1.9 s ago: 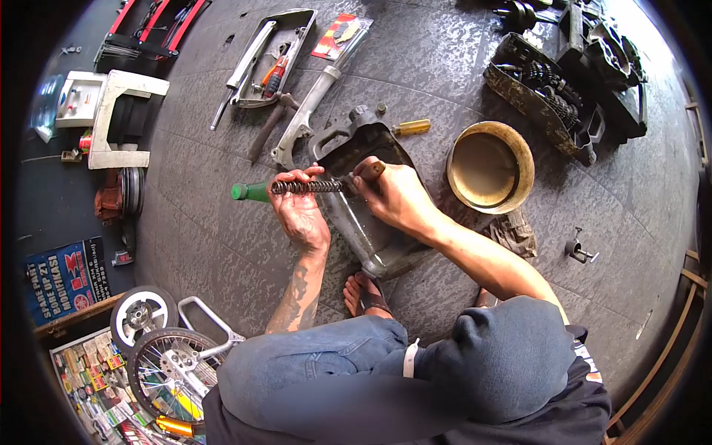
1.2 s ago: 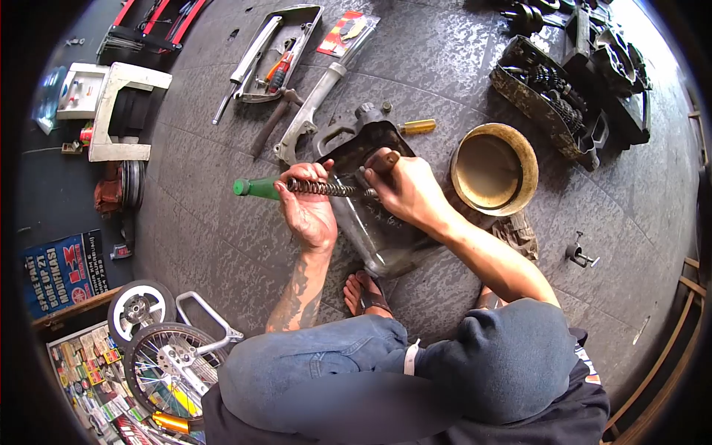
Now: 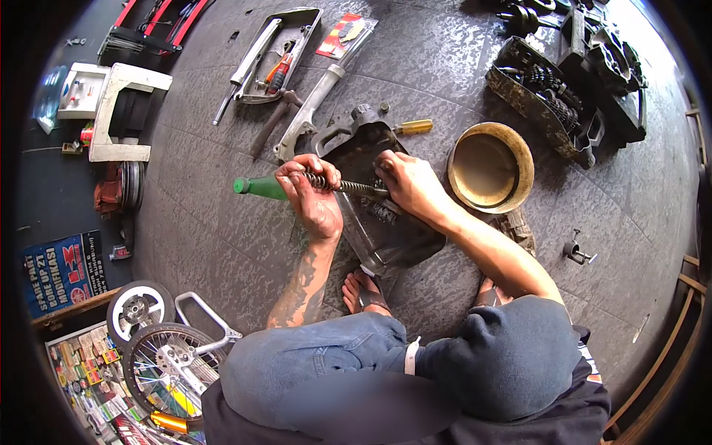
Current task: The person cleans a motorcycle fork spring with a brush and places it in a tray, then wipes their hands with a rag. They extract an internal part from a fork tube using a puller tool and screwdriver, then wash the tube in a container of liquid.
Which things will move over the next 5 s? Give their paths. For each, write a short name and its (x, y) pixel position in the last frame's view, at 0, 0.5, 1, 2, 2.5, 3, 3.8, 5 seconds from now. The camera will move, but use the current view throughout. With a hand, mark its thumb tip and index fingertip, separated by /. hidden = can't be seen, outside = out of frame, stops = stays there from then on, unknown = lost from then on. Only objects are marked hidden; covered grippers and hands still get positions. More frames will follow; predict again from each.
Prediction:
metal fork coil spring: (346, 186) (352, 189) (331, 191) (337, 182) (343, 173) (331, 167) (335, 165) (229, 63)
wooden-handled paintbrush: (383, 170) (382, 154) (391, 177) (412, 175) (417, 196) (416, 197) (424, 194) (435, 208)
left hand: (291, 179)/(306, 162) (291, 172)/(320, 153) (288, 183)/(318, 174) (328, 183)/(322, 164) (328, 164)/(322, 148) (294, 143)/(292, 130) (259, 143)/(277, 147) (193, 100)/(205, 95)
right hand: (385, 173)/(388, 164) (374, 156)/(374, 153) (387, 176)/(389, 176) (407, 186)/(415, 178) (409, 199)/(416, 190) (411, 203)/(418, 196) (421, 204)/(426, 195) (430, 208)/(427, 201)

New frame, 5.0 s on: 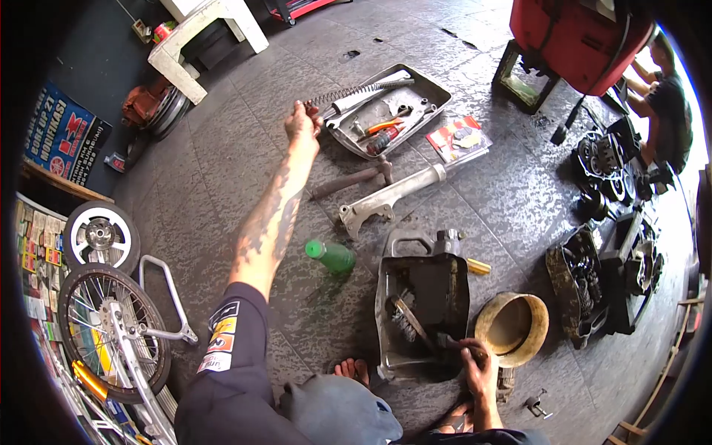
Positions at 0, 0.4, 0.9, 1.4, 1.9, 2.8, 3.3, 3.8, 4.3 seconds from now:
metal fork coil spring: (354, 91) (365, 101) (376, 112) stops
dirty rag: (505, 383) (505, 383) (505, 383) (505, 383) (505, 383) (505, 383) (488, 385) (486, 377) (525, 422)
left hand: (297, 100)/(311, 105) (316, 105)/(328, 112) (329, 122)/(331, 128) (343, 129)/(335, 122) (341, 132)/(332, 127) (272, 262)/(275, 257) (393, 355)/(403, 334) (452, 375)/(491, 350) outside/(584, 417)
right hand: (465, 351)/(464, 343) (466, 349)/(466, 342) (466, 347)/(465, 341) (465, 347)/(466, 340) (465, 347)/(465, 340) (460, 347)/(464, 336) (508, 387)/(505, 378) (492, 399)/(518, 382) (571, 421)/(595, 379)

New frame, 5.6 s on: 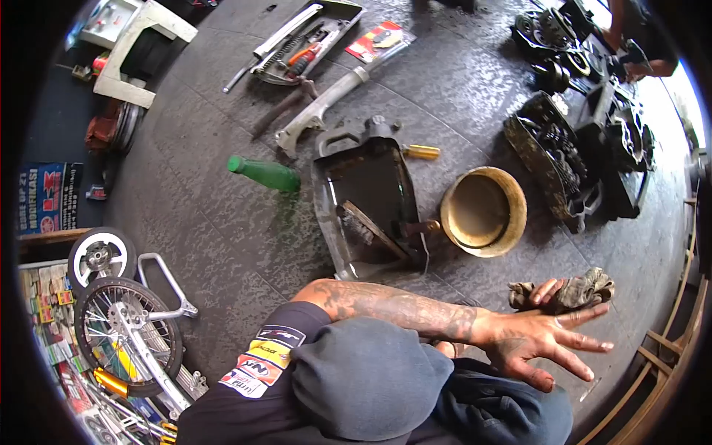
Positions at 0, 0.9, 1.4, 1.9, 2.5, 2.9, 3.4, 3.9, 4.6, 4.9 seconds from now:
dirty rag: (570, 291) (499, 293) (502, 289) (502, 292) (506, 307) (503, 297) stops
black cut-open jerrycan: (367, 202) (367, 202) (367, 202) (367, 202) (367, 202) (367, 202) (368, 210) (385, 224) (390, 228) (391, 231)
round yellowish tub: (484, 211) (484, 211) (484, 211) (484, 211) (484, 211) (484, 211) (484, 211) (484, 211) (495, 200) (491, 153)
small round metal cap: (396, 126) (379, 97) hidden hidden hidden hidden hidden hidden hidden hidden
left hand: (544, 393)/(579, 378) (399, 123)/(396, 115) (363, 63)/(361, 60) (275, 74)/(277, 70) (285, 64)/(283, 58) (190, 126)/(206, 132) (334, 234)/(321, 230) (355, 265)/(344, 262) (350, 265)/(346, 258) (351, 266)/(345, 254)
right hand: (591, 331)/(595, 313) (494, 297)/(505, 282) (495, 289)/(511, 282) (493, 291)/(508, 285) (500, 305)/(509, 296) (496, 296)/(520, 283) (420, 269)/(435, 243) (450, 266)/(452, 243) (530, 219)/(533, 212) (532, 169)/(533, 162)

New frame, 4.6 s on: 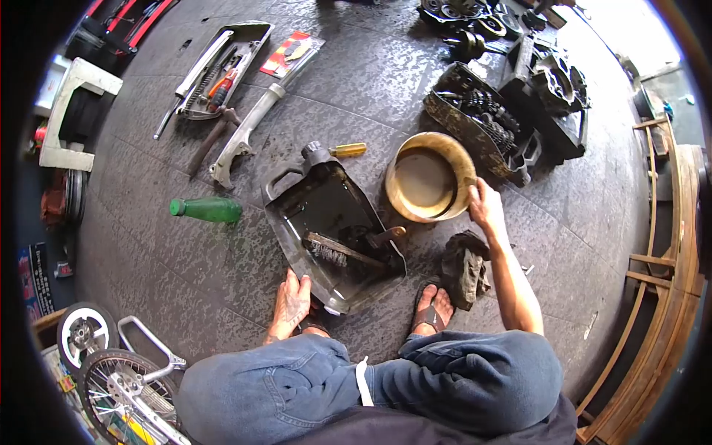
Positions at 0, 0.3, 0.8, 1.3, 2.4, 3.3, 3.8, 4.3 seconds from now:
black cut-open jerrycan: (334, 231) (335, 234) (338, 223) (338, 223) (385, 202) (419, 186) stops
round yellowish tub: (431, 177) (413, 134) (377, 99) stops
silver fork leg with mounting bracket: (258, 112) (258, 112) (258, 112) (258, 112) (258, 112) (262, 95) (240, 82) (202, 207)
T-handled metal puller tool: (515, 265) (515, 265) (515, 265) (515, 265) (515, 265) (512, 269) (508, 268) (557, 233)
left hand: (306, 276)/(302, 271) (309, 277)/(301, 268) (225, 297)/(274, 304) (184, 360)/(242, 342) (385, 290)/(388, 281) (277, 96)/(262, 86) (263, 60)/(252, 67) (227, 190)/(209, 184)
right hand: (471, 185)/(472, 179) (458, 138)/(459, 131) (415, 100)/(423, 90) (546, 381)/(532, 322) (462, 204)/(457, 187) (524, 268)/(524, 261) (518, 267)/(527, 265) (583, 244)/(572, 236)

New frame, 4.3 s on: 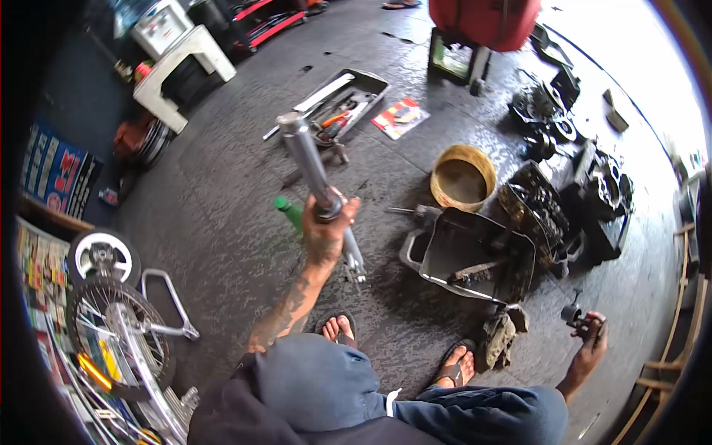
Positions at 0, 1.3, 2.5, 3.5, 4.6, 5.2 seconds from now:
silver fork leg with mounting bracket: (328, 208) (371, 222) (367, 198) (374, 187) (351, 197) (357, 205)
T-handled metal puller tool: (580, 318) (397, 142) (396, 146) (384, 138) (352, 148) (362, 154)
left hand: (354, 205)/(338, 194) (396, 233)/(379, 217) (388, 203)/(384, 193) (371, 190)/(372, 168) (368, 197)/(347, 175) (363, 205)/(370, 193)
right hand: (597, 321)/(590, 315) (382, 129)/(367, 112) (474, 126)/(474, 72) (354, 214)/(384, 228) (383, 215)/(396, 199) (398, 206)/(398, 191)

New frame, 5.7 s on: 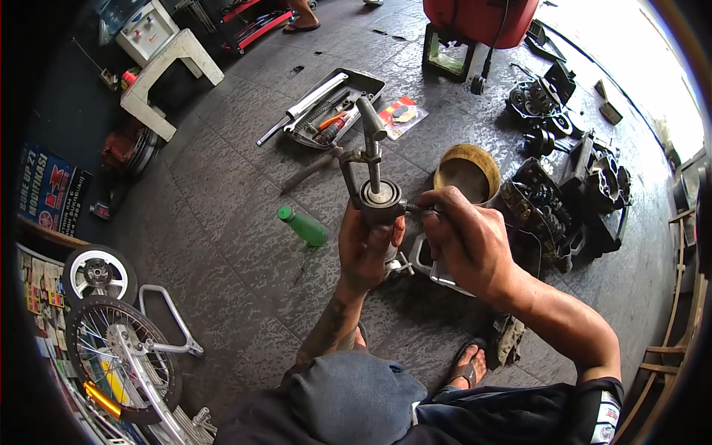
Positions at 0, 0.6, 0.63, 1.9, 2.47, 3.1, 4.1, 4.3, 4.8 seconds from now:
silver fork leg with mounting bracket: (382, 221) (380, 227) (379, 227) (365, 228) (359, 226) stops
T-handled metal puller tool: (373, 164) (372, 173) (372, 174) (356, 175) (346, 172) (345, 173) (342, 178) stops
left hand: (384, 223)/(387, 200) (381, 228)/(380, 199) (381, 229)/(380, 199) (370, 229)/(366, 203) (364, 229)/(361, 202) (363, 225)/(359, 204) stops
right hand: (427, 220)/(424, 206) (430, 204)/(433, 229) (428, 203)/(432, 227) (412, 215)/(420, 210) (397, 226)/(422, 216) (401, 208)/(422, 205) (405, 196)/(406, 204) (407, 237)/(392, 201) (403, 224)/(399, 199)

